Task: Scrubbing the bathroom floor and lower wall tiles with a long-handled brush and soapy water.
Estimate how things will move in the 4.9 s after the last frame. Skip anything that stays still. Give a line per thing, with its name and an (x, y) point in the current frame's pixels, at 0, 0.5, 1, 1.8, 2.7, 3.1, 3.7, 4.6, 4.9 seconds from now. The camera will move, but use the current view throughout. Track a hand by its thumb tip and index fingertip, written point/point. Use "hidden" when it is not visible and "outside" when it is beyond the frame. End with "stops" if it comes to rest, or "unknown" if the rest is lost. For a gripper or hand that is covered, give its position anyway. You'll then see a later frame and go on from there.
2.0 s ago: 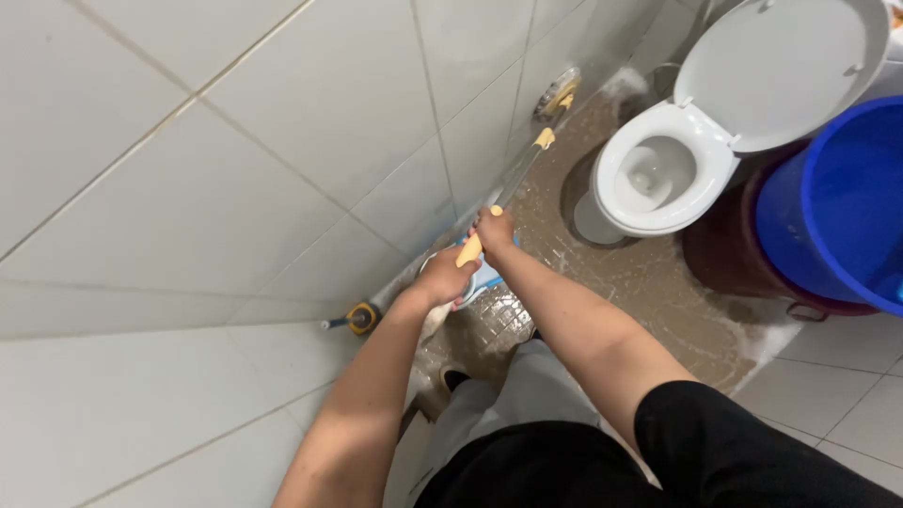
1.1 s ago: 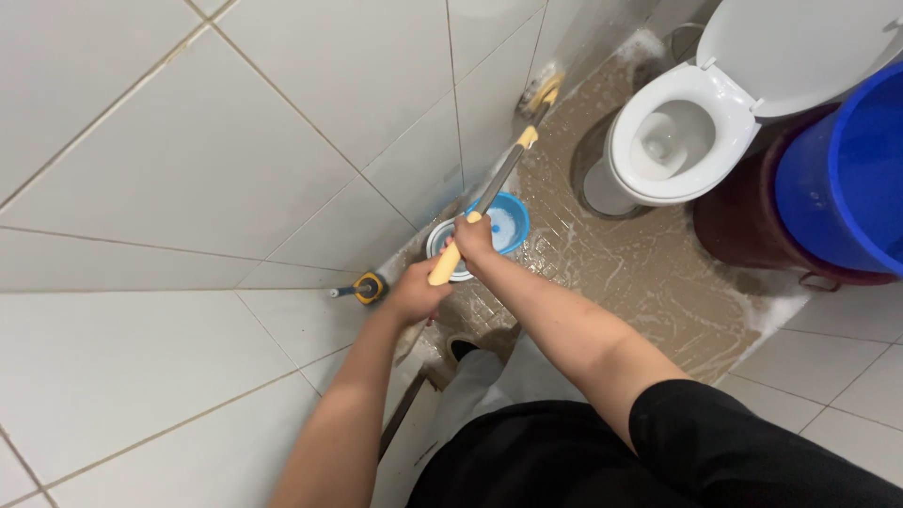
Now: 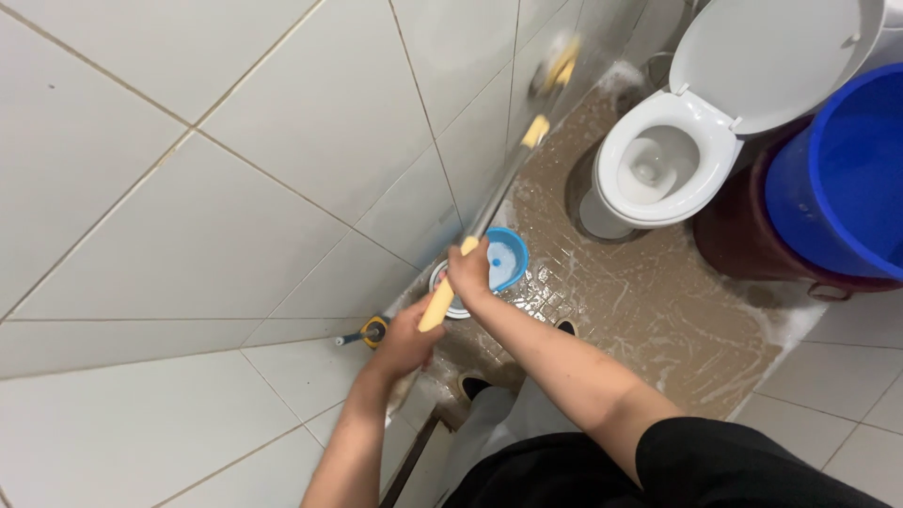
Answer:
long-handled mop with yellow grip: (491, 206) (483, 232) (487, 226) (475, 253) (584, 52) (526, 153) (534, 143) (531, 142) (536, 124)
left hand: (444, 328)/(448, 290) (440, 355)/(442, 319) (444, 348)/(442, 308) (446, 353)/(444, 307) (575, 92)/(572, 86) (514, 204)/(506, 182) (525, 196)/(515, 181) (523, 190)/(513, 178) (527, 172)/(518, 157)
right hand: (452, 248)/(468, 240) (445, 278)/(464, 266) (450, 268)/(466, 259) (439, 297)/(452, 295) (555, 85)/(557, 90) (496, 190)/(508, 189) (511, 173)/(518, 169) (506, 171)/(520, 170) (511, 155)/(518, 154)

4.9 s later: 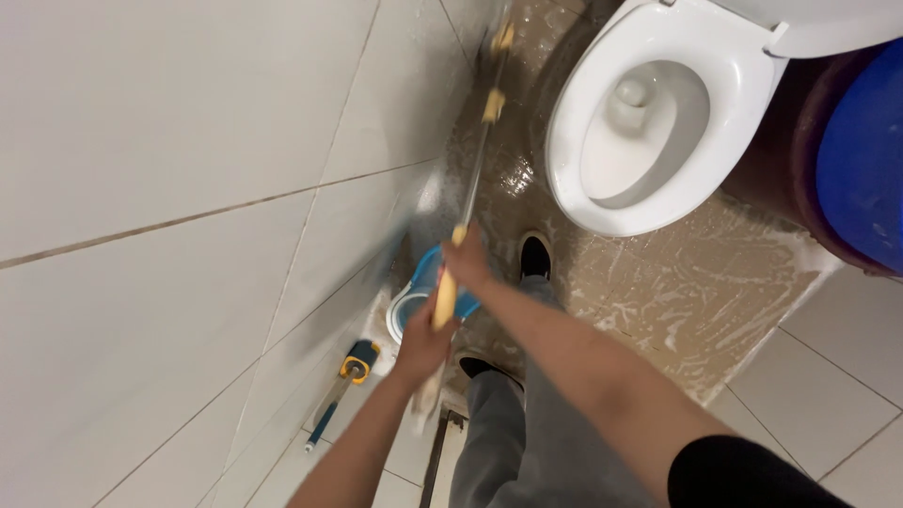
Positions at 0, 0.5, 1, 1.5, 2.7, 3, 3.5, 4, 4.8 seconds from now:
long-handled mop with yellow grip: (470, 198) (490, 93) (433, 286) (474, 152) (492, 125) (516, 108) (532, 121) (521, 68) (510, 207)
left hand: (457, 320)/(446, 282) (484, 182)/(477, 153) (425, 424)/(411, 384) (469, 256)/(458, 223) (483, 232)/(475, 199) (508, 236)/(502, 204) (517, 291)/(502, 250) (517, 182)/(520, 169) (468, 393)/(465, 338)
right hand: (446, 239)/(457, 227) (471, 115)/(487, 106) (408, 342)/(432, 313) (449, 185)/(465, 171) (463, 164)/(478, 158) (487, 150)/(499, 146) (500, 184)/(530, 151) (494, 104)/(501, 108) (462, 253)/(502, 216)

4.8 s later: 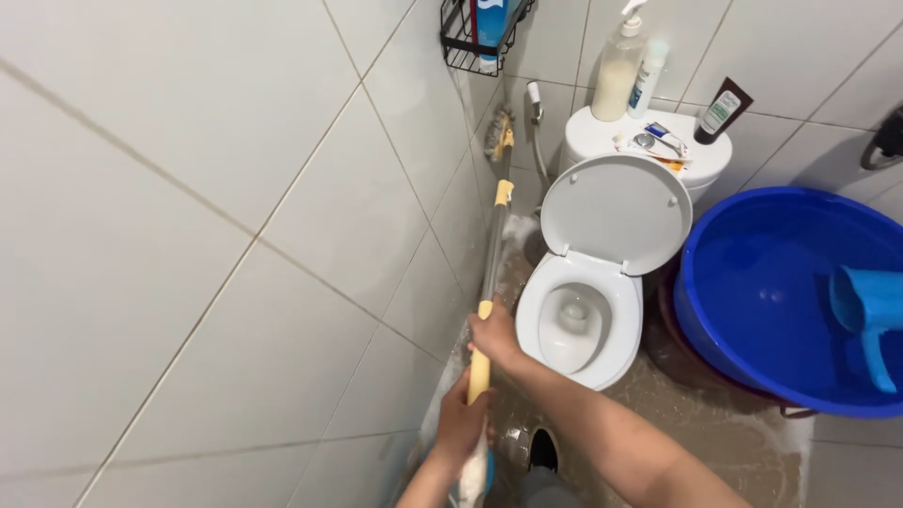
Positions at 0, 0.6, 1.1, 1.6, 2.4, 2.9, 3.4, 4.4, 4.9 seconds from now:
long-handled mop with yellow grip: (491, 271) (466, 316) (470, 314) (446, 435) (449, 475) (437, 493) outside outside outside
left hand: (492, 393)/(483, 361) (464, 463)/(463, 428) (463, 421)/(456, 393) outside outside outside outside outside outside
right hand: (472, 316)/(492, 297) (447, 365)/(472, 335) (455, 349)/(474, 337) (430, 471)/(444, 458) outside outside outside outside outside

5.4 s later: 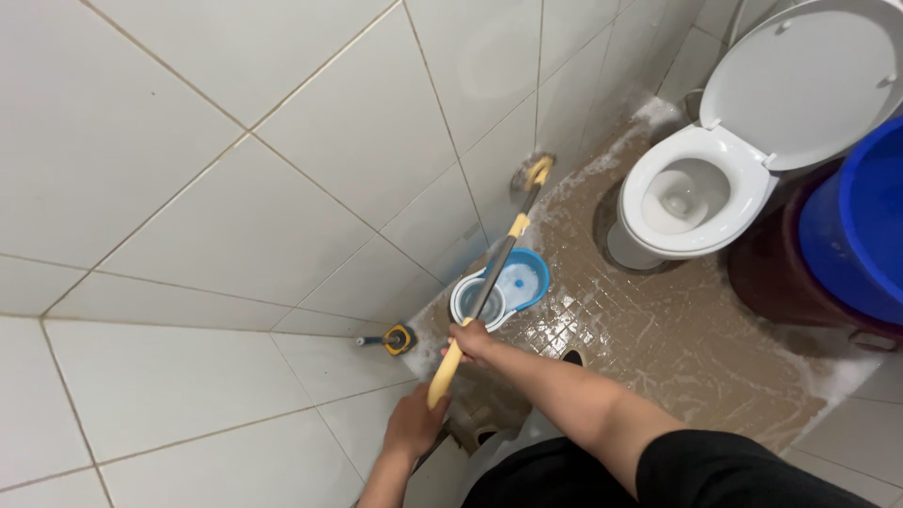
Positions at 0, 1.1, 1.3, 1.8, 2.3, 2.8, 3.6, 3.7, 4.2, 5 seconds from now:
long-handled mop with yellow grip: (487, 285) (475, 300) (475, 293) (473, 301) (498, 260) (498, 259) (582, 167) (576, 173) (487, 270) (514, 200)
left hand: (449, 395)/(437, 393) (433, 424)/(420, 420) (428, 427)/(416, 421) (439, 414)/(425, 415) (463, 373)/(448, 369) (480, 333)/(461, 338) (564, 236)/(545, 242) (557, 244)/(538, 247) (475, 329)/(457, 336) (497, 254)/(482, 260)
right hand: (450, 325)/(451, 331) (438, 349)/(445, 351) (436, 349)/(452, 339) (441, 346)/(444, 354) (462, 306)/(473, 307) (466, 301)/(464, 304) (550, 205)/(549, 213) (545, 211)/(544, 218) (459, 307)/(458, 312) (496, 232)/(496, 238)

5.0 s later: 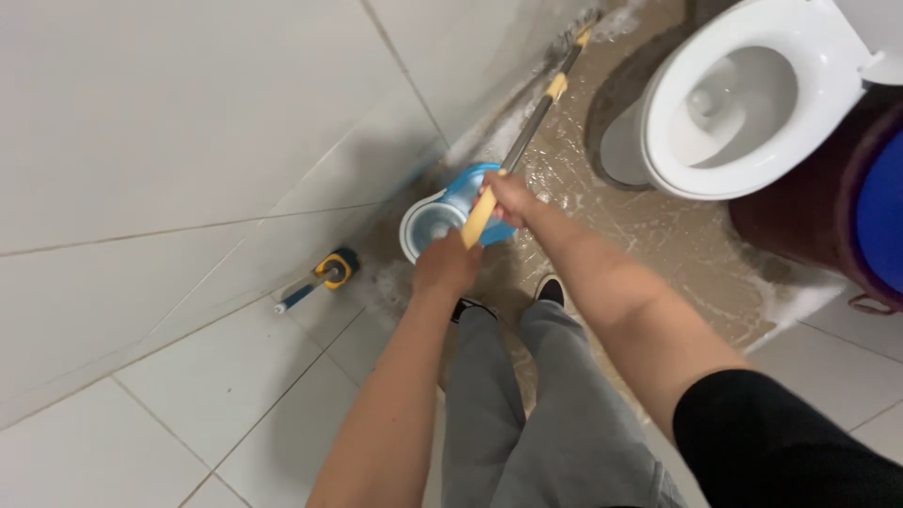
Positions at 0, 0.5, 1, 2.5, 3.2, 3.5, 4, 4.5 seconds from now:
long-handled mop with yellow grip: (518, 147) (453, 210) (444, 207) (488, 154) (463, 233) (509, 211) (485, 249) (596, 205)
left hand: (479, 244)/(456, 241) (413, 295)/(400, 291) (397, 291)/(391, 289) (449, 232)/(440, 227) (401, 355)/(381, 346) (430, 364)/(409, 350) (439, 393)/(420, 382) (504, 381)/(485, 362)
right hand: (483, 177)/(482, 186) (430, 229)/(428, 237) (426, 224)/(425, 232) (473, 170)/(472, 178) (420, 257)/(416, 267) (450, 246)/(449, 262) (432, 281)/(433, 287) (533, 228)/(522, 243)

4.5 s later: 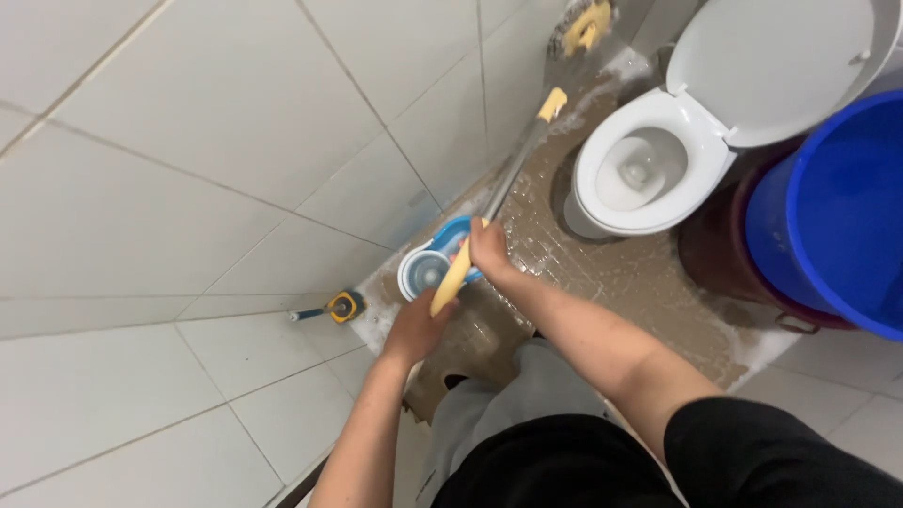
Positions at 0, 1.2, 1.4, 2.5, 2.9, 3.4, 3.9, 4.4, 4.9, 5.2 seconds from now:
long-handled mop with yellow grip: (505, 186) (455, 386) (458, 359) (475, 331) (480, 317) (482, 318) (485, 316) (485, 330) (464, 391) (473, 312)
left hand: (453, 300)/(442, 298) (457, 493)/outside (467, 432)/(475, 452) (485, 366)/(500, 380) (491, 341)/(505, 361) (490, 340)/(506, 359) (493, 342)/(508, 358) (505, 373)/(514, 389) outside (471, 440)/(455, 441)
right hand: (473, 217)/(469, 233) (445, 413)/(451, 421) (447, 376)/(454, 385) (468, 355)/(473, 365) (477, 336)/(486, 342) (480, 338)/(490, 347) (483, 337)/(492, 345) (479, 343)/(480, 351) (448, 404)/(456, 409) (466, 317)/(464, 333)

